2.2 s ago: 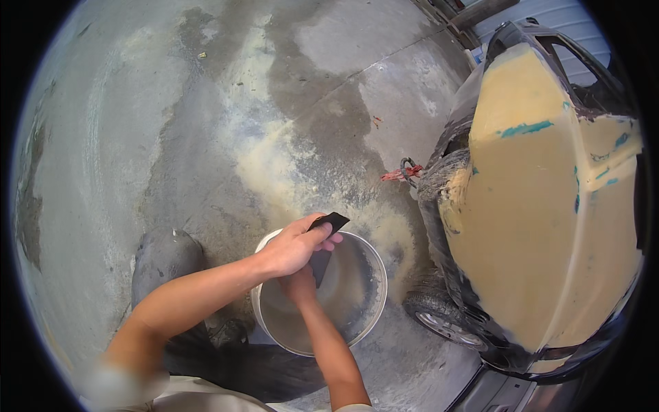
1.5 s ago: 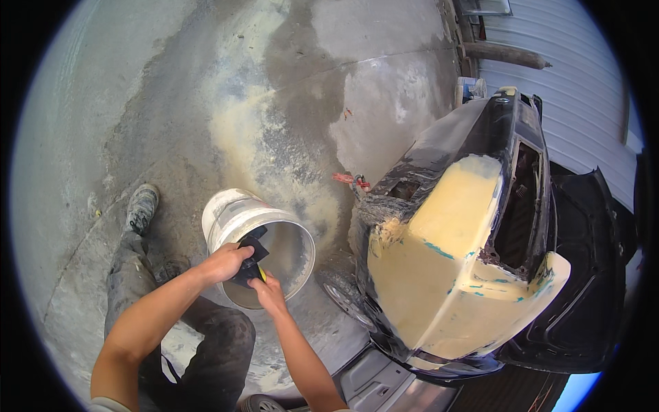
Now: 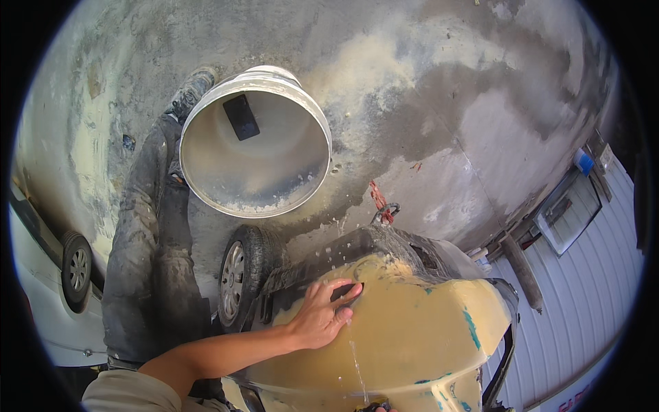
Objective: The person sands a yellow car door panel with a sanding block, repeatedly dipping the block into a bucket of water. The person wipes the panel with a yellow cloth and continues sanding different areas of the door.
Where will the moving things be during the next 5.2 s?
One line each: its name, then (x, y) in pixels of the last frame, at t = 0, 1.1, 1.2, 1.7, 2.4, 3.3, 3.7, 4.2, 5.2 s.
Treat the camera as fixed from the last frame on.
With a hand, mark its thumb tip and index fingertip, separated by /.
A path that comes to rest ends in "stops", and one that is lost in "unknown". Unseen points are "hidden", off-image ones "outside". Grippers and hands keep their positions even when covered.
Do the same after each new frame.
black sanding block: (344, 293) (363, 277) (340, 293) (377, 254) (367, 249) (330, 280) (327, 268) (350, 266) (361, 274)
yellow and black cloth: (375, 408) (381, 401) (384, 400) hidden hidden hidden hidden (387, 396) (356, 409)
left hand: (360, 299)/(371, 275) (363, 299)/(374, 274) (361, 299)/(371, 273) (375, 268)/(385, 253) (366, 266)/(377, 251) (342, 277)/(354, 258) (337, 273)/(347, 254) (349, 287)/(354, 261) (346, 276)/(365, 264)
right hand: outside outside/(363, 411) outside/(364, 411) outside/(368, 411) outside/(372, 407) outside/(373, 408) outside/(373, 408) outside/(371, 410) outside/(363, 405)

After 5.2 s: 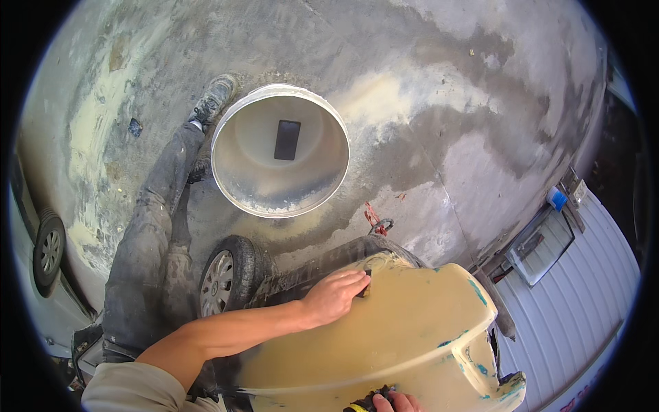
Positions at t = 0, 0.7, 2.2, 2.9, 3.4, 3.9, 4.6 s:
black sanding block: (361, 284) (349, 279) (369, 292) (350, 292) (380, 268) (365, 292) (344, 287)
yellow and black cloth: (371, 402) (378, 402) (385, 396) (384, 393) (381, 394) (382, 394) hidden
left hand: (347, 286)/(364, 275) (342, 288)/(348, 280) (369, 304)/(379, 280) (360, 299)/(371, 280) (376, 293)/(388, 275) (375, 296)/(381, 279) (356, 285)/(359, 272)

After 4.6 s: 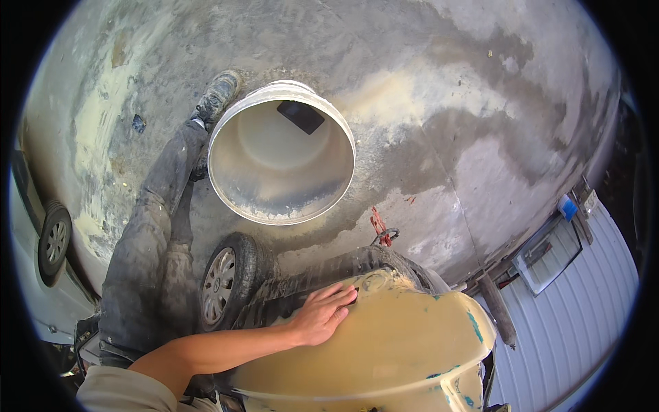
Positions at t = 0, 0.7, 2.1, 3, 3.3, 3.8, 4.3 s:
black sanding block: (343, 299) (359, 280) (364, 264) (371, 270) (372, 271) (373, 274) (368, 284)
left hand: (354, 298)/(359, 283) (367, 283)/(379, 272) (364, 273)/(372, 263) (364, 289)/(375, 279) (362, 289)/(374, 280) (364, 292)/(374, 286) (366, 304)/(372, 283)

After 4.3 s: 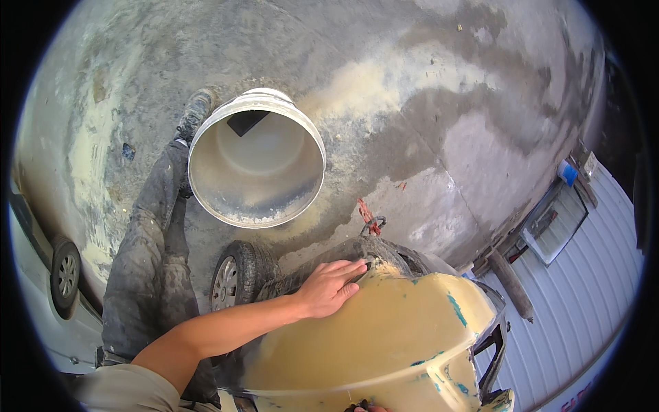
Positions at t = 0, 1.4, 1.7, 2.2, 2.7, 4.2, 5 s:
black sanding block: (354, 274) (347, 290) (352, 292) (341, 267) (338, 280) (344, 292) (355, 269)
left hand: (354, 295)/(360, 273) (338, 306)/(348, 288) (342, 303)/(355, 290) (333, 288)/(349, 266) (326, 290)/(348, 274) (354, 293)/(360, 275) (350, 294)/(360, 278)

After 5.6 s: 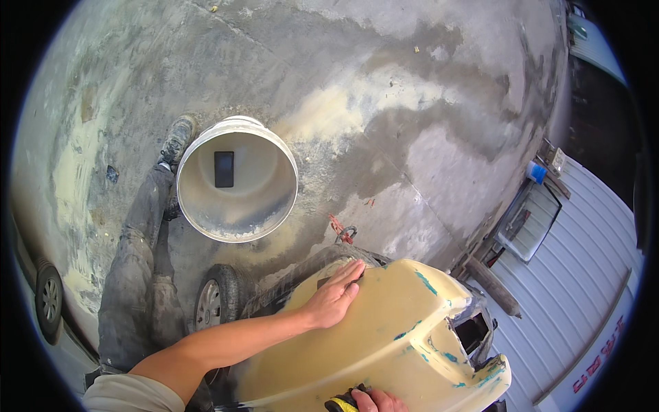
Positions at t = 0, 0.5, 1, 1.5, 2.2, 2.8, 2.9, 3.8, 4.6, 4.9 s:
black sanding block: (339, 279) (351, 284) (346, 278) (390, 274) (381, 307) (379, 304) (360, 318) (392, 292) (396, 268) (370, 255)
yellow and black cloth: (347, 401) (366, 406) (397, 399) (383, 404) (398, 393) (409, 381) (408, 382) (473, 381) (442, 397) (422, 405)
left hand: (353, 290)/(359, 266) (366, 297)/(374, 270) (361, 278)/(367, 262) (397, 291)/(407, 266) (380, 336)/(398, 315) (388, 324)/(407, 302) (363, 340)/(382, 320) (395, 321)/(409, 294) (386, 287)/(396, 269) (375, 263)/(379, 259)
right hand: outside/(358, 389) outside/(379, 397) (394, 407)/(411, 402) outside/(404, 399) outside/(419, 399) (416, 407)/(421, 399) (417, 407)/(422, 398) (485, 387)/(488, 386) (449, 400)/(461, 397) (436, 407)/(455, 401)

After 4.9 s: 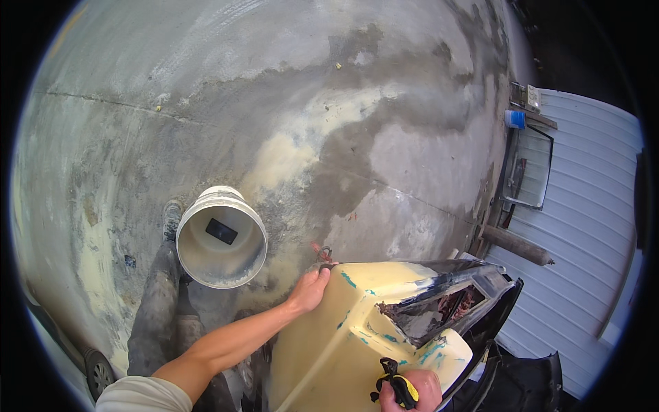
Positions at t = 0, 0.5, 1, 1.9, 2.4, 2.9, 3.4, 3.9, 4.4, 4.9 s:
black sanding block: (324, 268) (325, 276) (229, 240) (181, 270) (194, 267) (187, 220) (184, 138) (193, 71) (292, 80) (347, 92)
yellow and black cloth: (396, 385) (361, 395) (283, 308) (209, 248) (209, 248) (209, 248) (209, 248) (211, 235) (250, 177) (295, 142)
white plastic bucket: (221, 239) (221, 239) (221, 239) (221, 239) (221, 239) (221, 239) (223, 228) (229, 220) (276, 154) (324, 132)
left hand: (327, 273)/(337, 269) (333, 270)/(337, 262) (241, 217)/(244, 228) (196, 277)/(206, 265) (422, 338)/(449, 312) (277, 247)/(302, 259) (235, 172)/(234, 180) (246, 169)/(248, 169) (324, 128)/(324, 129) (372, 121)/(371, 123)
right hand: (385, 384)/(401, 377) (370, 391)/(385, 384) (312, 338)/(336, 335) (184, 275)/(182, 265) (191, 264)/(193, 264) (183, 211)/(186, 216) (145, 113)/(141, 119) (199, 65)/(194, 71) (301, 81)/(293, 83) (354, 91)/(346, 93)

